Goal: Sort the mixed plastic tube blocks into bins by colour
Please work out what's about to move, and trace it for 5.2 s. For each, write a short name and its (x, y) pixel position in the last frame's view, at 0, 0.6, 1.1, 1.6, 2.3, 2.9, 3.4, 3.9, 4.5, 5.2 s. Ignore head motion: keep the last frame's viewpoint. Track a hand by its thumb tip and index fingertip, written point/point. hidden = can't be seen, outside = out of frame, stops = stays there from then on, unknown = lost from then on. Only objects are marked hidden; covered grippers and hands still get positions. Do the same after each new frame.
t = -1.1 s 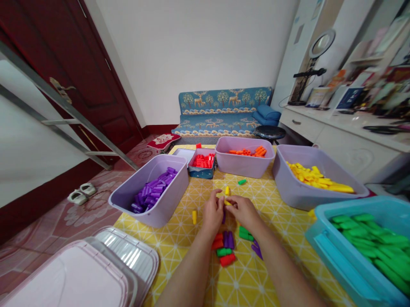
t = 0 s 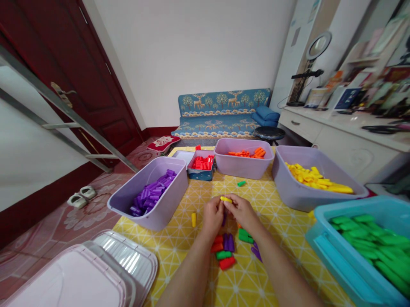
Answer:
yellow tube block: (222, 204) (228, 203) (279, 173) hidden hidden hidden hidden hidden hidden hidden
yellow tube block: (193, 219) (193, 219) (193, 219) (193, 219) (193, 219) (193, 219) (193, 219) (206, 211) (211, 203) (219, 194)
yellow tube block: (248, 215) (248, 215) (248, 215) (248, 215) (248, 215) (248, 215) (253, 221) (257, 228) (238, 201) hidden
green tube block: (243, 232) (243, 232) (243, 232) (243, 232) (243, 232) (243, 232) (239, 226) (234, 221) (232, 223) (230, 227)
green tube block: (245, 238) (245, 238) (245, 238) (245, 238) (245, 238) (245, 238) (239, 231) (234, 225) hidden hidden
green tube block: (223, 255) (223, 255) (223, 255) (223, 255) (223, 255) (223, 255) (223, 255) (227, 249) (225, 242) (223, 234)
red tube block: (227, 263) (227, 263) (227, 263) (227, 263) (227, 263) (227, 263) (227, 263) (239, 248) (238, 220) (236, 227)
orange tube block: (242, 223) (242, 223) (242, 223) (242, 223) (242, 223) (242, 223) (242, 221) (243, 218) (235, 209) hidden
purple tube block: (260, 249) (260, 249) (260, 249) (260, 249) (260, 249) (260, 249) (255, 236) (250, 225) (248, 219) hidden
purple tube block: (225, 242) (225, 242) (225, 242) (225, 242) (225, 242) (225, 242) (225, 242) (226, 237) (225, 218) hidden
purple tube block: (231, 243) (231, 243) (231, 243) (231, 243) (231, 243) (231, 243) (231, 243) (230, 237) (227, 215) hidden
left hand: (224, 201)/(230, 199) (222, 196)/(223, 189) (228, 202)/(231, 200) (226, 205)/(231, 201) (226, 205)/(231, 202) (225, 206)/(231, 202) (223, 201)/(226, 195) (243, 259)/(221, 214) (236, 221)/(231, 201) (213, 203)/(219, 195)
right hand: (226, 202)/(221, 199) (230, 207)/(228, 208) (282, 171)/(274, 173) (256, 186)/(255, 182) (243, 192)/(240, 183) (247, 219)/(246, 202) (238, 231)/(244, 207) (238, 219)/(241, 201) (244, 215)/(240, 205) (241, 215)/(237, 214)

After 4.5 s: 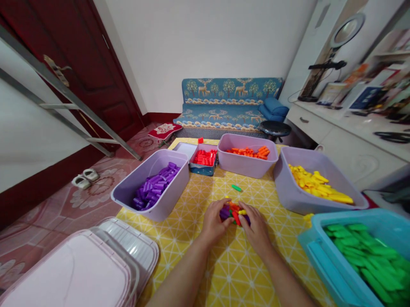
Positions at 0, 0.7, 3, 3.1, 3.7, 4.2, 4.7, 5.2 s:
yellow tube block: (212, 200) (220, 192) stops
yellow tube block: (263, 262) (263, 262) (263, 262) (249, 235) (245, 233) (242, 232) stops
yellow tube block: (242, 212) hidden hidden (254, 237) hidden hidden hidden (250, 222)
green tube block: (230, 221) (228, 224) (228, 224) (228, 224) (231, 212) (243, 212) (244, 215) (240, 210)
red tube block: (236, 218) (234, 226) (234, 226) (234, 226) (237, 218) (231, 211) (234, 212) (244, 227)
orange tube block: (234, 210) hidden hidden hidden hidden (227, 202) (230, 196) (230, 196)
left hand: (234, 219)/(231, 200) (214, 201)/(220, 193) (207, 200)/(215, 197) (209, 201)/(213, 197) (222, 215)/(229, 200) (228, 204)/(230, 204) (231, 209)/(232, 197) (218, 198)/(222, 196)
right hand: (243, 214)/(239, 203) (239, 214)/(235, 212) (263, 250)/(255, 240) (242, 235)/(245, 215) (233, 218)/(227, 204) (237, 213)/(235, 203) (239, 212)/(235, 207) (239, 189)/(239, 184)

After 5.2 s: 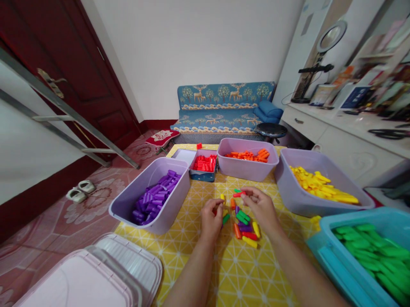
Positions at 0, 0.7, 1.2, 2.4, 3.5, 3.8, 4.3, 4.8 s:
yellow tube block: (256, 229) (256, 229) (256, 229) (256, 229) (256, 229) (256, 229) (253, 220) (239, 211)
green tube block: (238, 191) (237, 195) (252, 199) (235, 211) (401, 226) hidden hidden hidden
green tube block: (244, 216) (244, 216) (244, 216) hidden outside hidden hidden hidden
green tube block: (225, 219) (225, 219) (225, 219) (225, 219) (236, 220) stops
left hand: (222, 205)/(225, 203) (223, 206)/(227, 205) (245, 229)/(250, 214) (234, 210)/(237, 205) (230, 209)/(231, 204) (226, 216)/(227, 214) (224, 212)/(224, 211) (227, 207)/(232, 211)
right hand: (243, 195)/(242, 190) (240, 198)/(232, 192) (251, 199)/(250, 195) (235, 213)/(234, 206) (395, 227)/(368, 222) (290, 205)/(286, 200) (254, 221)/(256, 222) (234, 216)/(232, 204)

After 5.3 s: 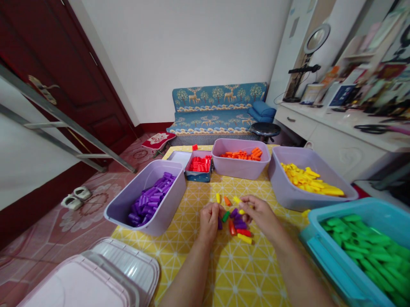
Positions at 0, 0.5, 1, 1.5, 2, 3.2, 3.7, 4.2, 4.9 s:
yellow tube block: (240, 211) (248, 193) (241, 206) hidden hidden hidden hidden hidden hidden
purple tube block: (234, 213) (234, 213) (234, 213) (234, 213) (234, 213) (241, 209) (234, 208) (220, 200) hidden
purple tube block: (238, 218) (238, 218) (238, 218) (238, 218) (238, 218) (234, 215) (226, 210) (217, 203) hidden
left hand: (218, 203)/(224, 215) (226, 208)/(226, 208) (232, 217)/(231, 203) (224, 209)/(230, 205) (218, 203)/(218, 197) (236, 221)/(237, 212) (230, 212)/(236, 203) (221, 202)/(222, 195) (158, 179)/(170, 170)
right hand: (242, 200)/(243, 200) (250, 194)/(250, 191) (239, 206)/(237, 201) (289, 175)/(281, 175) (238, 205)/(235, 201) (241, 210)/(240, 202) (241, 207)/(239, 206) (239, 209)/(239, 203) (243, 207)/(241, 201)

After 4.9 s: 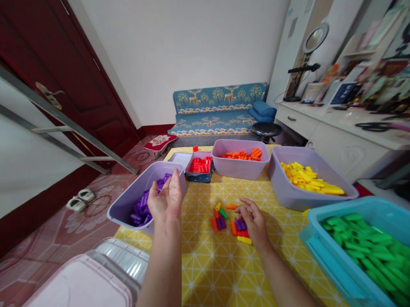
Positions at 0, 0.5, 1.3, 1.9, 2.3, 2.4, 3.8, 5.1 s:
yellow tube block: (218, 206) (223, 205) (236, 207) hidden hidden hidden hidden hidden
green tube block: (224, 213) (227, 216) (236, 230) stops
purple tube block: (241, 225) (241, 225) (241, 225) (241, 225) (234, 215) (233, 212) (163, 174) hidden
purple tube block: (220, 223) (220, 223) (220, 223) (220, 223) (220, 223) (220, 223) (220, 223) (231, 219)
purple tube block: (223, 223) (223, 223) (223, 223) (223, 223) (223, 223) (223, 223) (223, 223) (235, 220)
left hand: (159, 180)/(170, 171) (225, 221)/(231, 209) (226, 209)/(229, 205) (227, 211)/(231, 209) (223, 206)/(227, 206) (223, 207)/(228, 205) (164, 180)/(167, 170) (232, 229)/(228, 218)
right hand: (242, 207)/(241, 201) (241, 207)/(237, 204) (237, 208)/(235, 204) (267, 186)/(263, 182) (237, 220)/(232, 211) (235, 215)/(232, 208) (235, 209)/(233, 214) (235, 209)/(233, 213)

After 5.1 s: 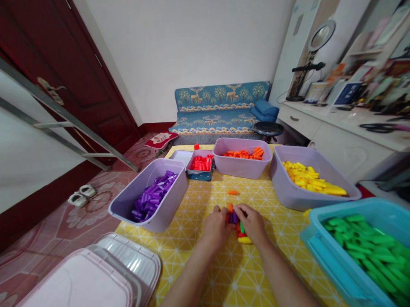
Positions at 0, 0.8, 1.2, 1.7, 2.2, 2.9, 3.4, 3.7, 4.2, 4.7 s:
orange tube block: (233, 193) (233, 193) (233, 193) (233, 193) (233, 193) (232, 194) (228, 201) (231, 203) (237, 203) (239, 143)
orange tube block: (221, 209) (221, 209) (221, 209) (222, 209) (224, 208) (217, 200) (224, 201) (228, 204) (235, 207) (244, 147)
orange tube block: (230, 207) (230, 207) (230, 207) (236, 208) (236, 211) (234, 195) (231, 202) (233, 204) (239, 205) (237, 142)
purple tube block: (231, 217) (193, 180) hidden hidden hidden hidden hidden hidden hidden hidden
purple tube block: (235, 218) (196, 180) hidden hidden hidden hidden hidden hidden hidden hidden
left hand: (233, 227)/(228, 216) (190, 180)/(200, 181) (170, 176)/(187, 168) (233, 215)/(235, 206) (225, 215)/(229, 201) (219, 200)/(219, 197) (223, 201)/(224, 196) (229, 207)/(231, 201) (223, 202)/(225, 200) (223, 203)/(226, 201)
right hand: (236, 208)/(233, 211) (236, 208)/(233, 206) (236, 208)/(233, 207) (243, 204)/(241, 201) (241, 214)/(235, 204) (233, 196)/(231, 195) (227, 201)/(224, 202) (227, 204)/(225, 203) (232, 208)/(232, 204) (240, 158)/(242, 155)

